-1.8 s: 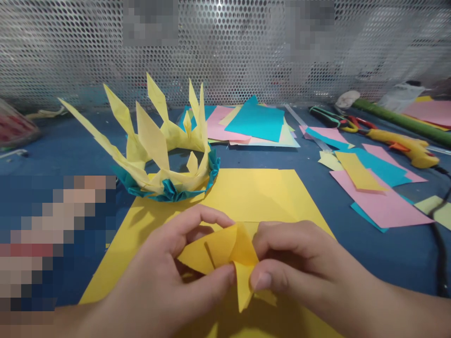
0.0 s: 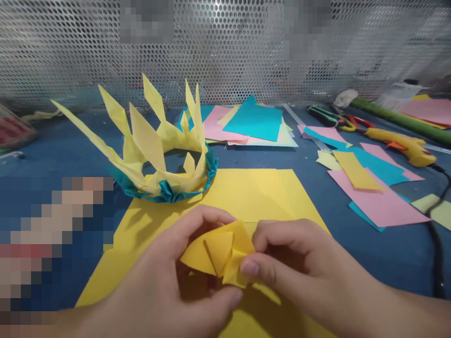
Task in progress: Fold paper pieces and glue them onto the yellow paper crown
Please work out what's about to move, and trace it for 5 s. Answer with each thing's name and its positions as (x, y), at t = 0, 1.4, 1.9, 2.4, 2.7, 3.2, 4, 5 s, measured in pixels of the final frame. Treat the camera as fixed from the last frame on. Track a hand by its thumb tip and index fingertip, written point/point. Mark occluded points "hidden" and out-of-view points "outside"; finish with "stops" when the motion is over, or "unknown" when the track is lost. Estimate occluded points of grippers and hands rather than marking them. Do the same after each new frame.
small folded yellow origami piece: (225, 253) (246, 242) (246, 237) (250, 242) (254, 252) (251, 257) (235, 248) (234, 243)
left hand: (242, 285)/(236, 233) (238, 253)/(223, 239) (240, 254)/(232, 283) (244, 269)/(243, 288) (244, 270)/(235, 300) (254, 252)/(241, 253) (229, 236)/(225, 242) (241, 250)/(230, 257)
right hand: (231, 262)/(260, 286) (231, 272)/(257, 284) (228, 265)/(232, 275) (235, 259)/(253, 281) (235, 271)/(265, 289) (217, 285)/(248, 297) (244, 276)/(235, 219) (244, 258)/(231, 240)

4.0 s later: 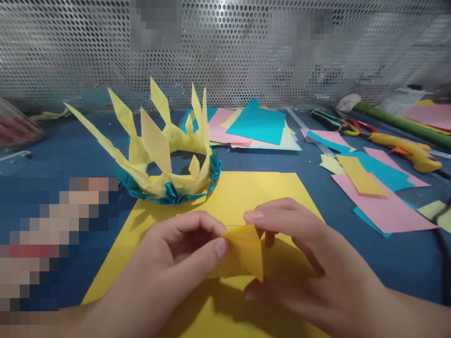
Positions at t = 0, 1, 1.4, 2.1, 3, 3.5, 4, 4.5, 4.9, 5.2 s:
small folded yellow origami piece: (241, 252) (239, 247) (240, 247) (236, 263) (242, 255) (243, 259) (242, 268) (232, 257) (231, 252) (232, 242)
left hand: (234, 239)/(230, 245) (246, 253)/(235, 260) (241, 256)/(234, 257) (229, 260)/(222, 285) (246, 265)/(234, 285) (248, 267)/(225, 294) (253, 292)/(231, 304) (250, 271)/(245, 249) (242, 244)/(218, 270) (245, 252)/(224, 272)
right hand: (249, 280)/(243, 223) (250, 262)/(236, 243) (244, 273)/(236, 246) (233, 290)/(254, 276) (246, 252)/(278, 268) (235, 263)/(281, 286) (239, 269)/(277, 314) (247, 256)/(251, 256) (249, 255)/(247, 260) (249, 255)/(243, 258)

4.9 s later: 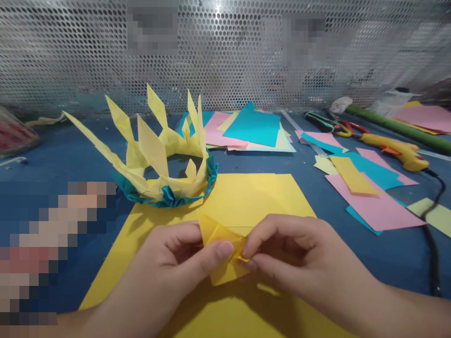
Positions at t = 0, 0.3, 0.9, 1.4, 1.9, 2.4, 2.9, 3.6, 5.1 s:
small folded yellow origami piece: (227, 253) (228, 243) (228, 243) (226, 246) (231, 244) (234, 244) (233, 251) (235, 265) (237, 259)
left hand: (237, 245)/(215, 271) (241, 253)/(220, 273) (246, 263)/(235, 270) (239, 275)/(236, 275) (236, 267)/(236, 265) (239, 269)/(222, 282) (235, 271)/(240, 286) (249, 272)/(229, 288) (248, 269)/(250, 247)
right hand: (245, 256)/(243, 260) (244, 255)/(239, 258) (237, 278)/(233, 272) (234, 280)/(242, 241) (238, 275)/(231, 215) (243, 280)/(241, 230) (243, 266)/(236, 259) (242, 265)/(244, 269) (258, 241)/(246, 250)

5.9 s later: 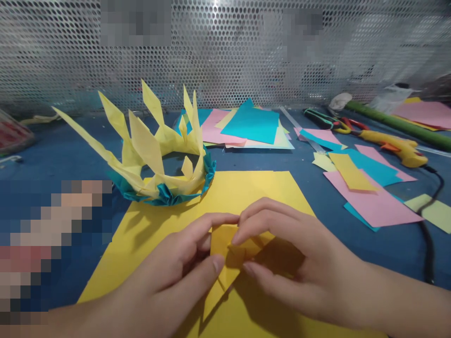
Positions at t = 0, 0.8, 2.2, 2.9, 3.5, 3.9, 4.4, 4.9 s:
small folded yellow origami piece: (231, 254) (235, 242) (229, 256) (230, 259) (235, 253) (229, 252) (230, 248) (237, 251)
left hand: (231, 250)/(244, 223) (229, 270)/(236, 281) (240, 252)/(233, 289) (246, 271)/(218, 298) (241, 256)/(238, 277) (207, 233)/(232, 233) (234, 264)/(232, 220) (234, 262)/(234, 259)
right hand: (249, 260)/(233, 251) (262, 247)/(241, 266) (248, 265)/(248, 288) (246, 267)/(246, 276) (255, 261)/(241, 277) (268, 258)/(230, 245) (254, 273)/(217, 231) (235, 260)/(240, 265)

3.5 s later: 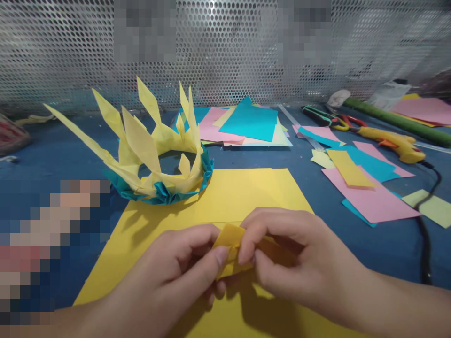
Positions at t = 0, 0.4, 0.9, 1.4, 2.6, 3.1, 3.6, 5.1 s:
small folded yellow origami piece: (233, 250) (226, 249) (227, 245) (234, 248) (237, 261) (233, 268) (235, 266) (246, 277)
left hand: (238, 253)/(236, 274) (204, 231)/(229, 230) (231, 261)/(228, 216) (232, 259)/(232, 256) (238, 276)/(231, 283) (234, 253)/(222, 283) (229, 256)/(217, 297) (240, 266)/(229, 278)
right hand: (253, 258)/(239, 274) (266, 255)/(226, 242) (251, 270)/(214, 228) (233, 257)/(238, 262) (254, 269)/(241, 292) (275, 280)/(248, 292) (223, 280)/(279, 285) (232, 254)/(234, 266)

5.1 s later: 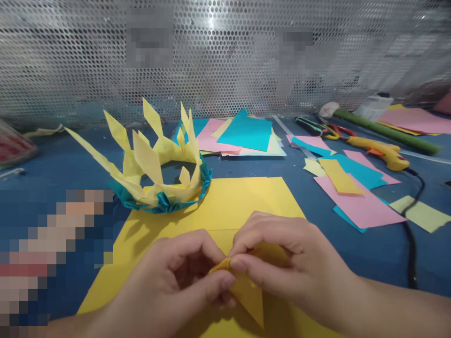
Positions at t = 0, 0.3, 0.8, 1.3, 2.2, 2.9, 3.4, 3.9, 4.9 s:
small folded yellow origami piece: (242, 282) (241, 286) (231, 242) (223, 248) (231, 271) (231, 259) (233, 255) (228, 256) (224, 251)
left hand: (237, 272)/(226, 283) (240, 290)/(223, 296) (229, 242)/(216, 242) (216, 231)/(212, 234) (240, 258)/(234, 241) (221, 248)/(216, 244) (223, 261)/(223, 259) unknown
right hand: (228, 260)/(231, 271) (230, 268)/(228, 283) (252, 232)/(232, 219) (237, 268)/(227, 252) (240, 251)/(255, 266) (226, 262)/(250, 261) (217, 267)/(247, 259) (227, 254)/(270, 269) (233, 241)/(230, 241)

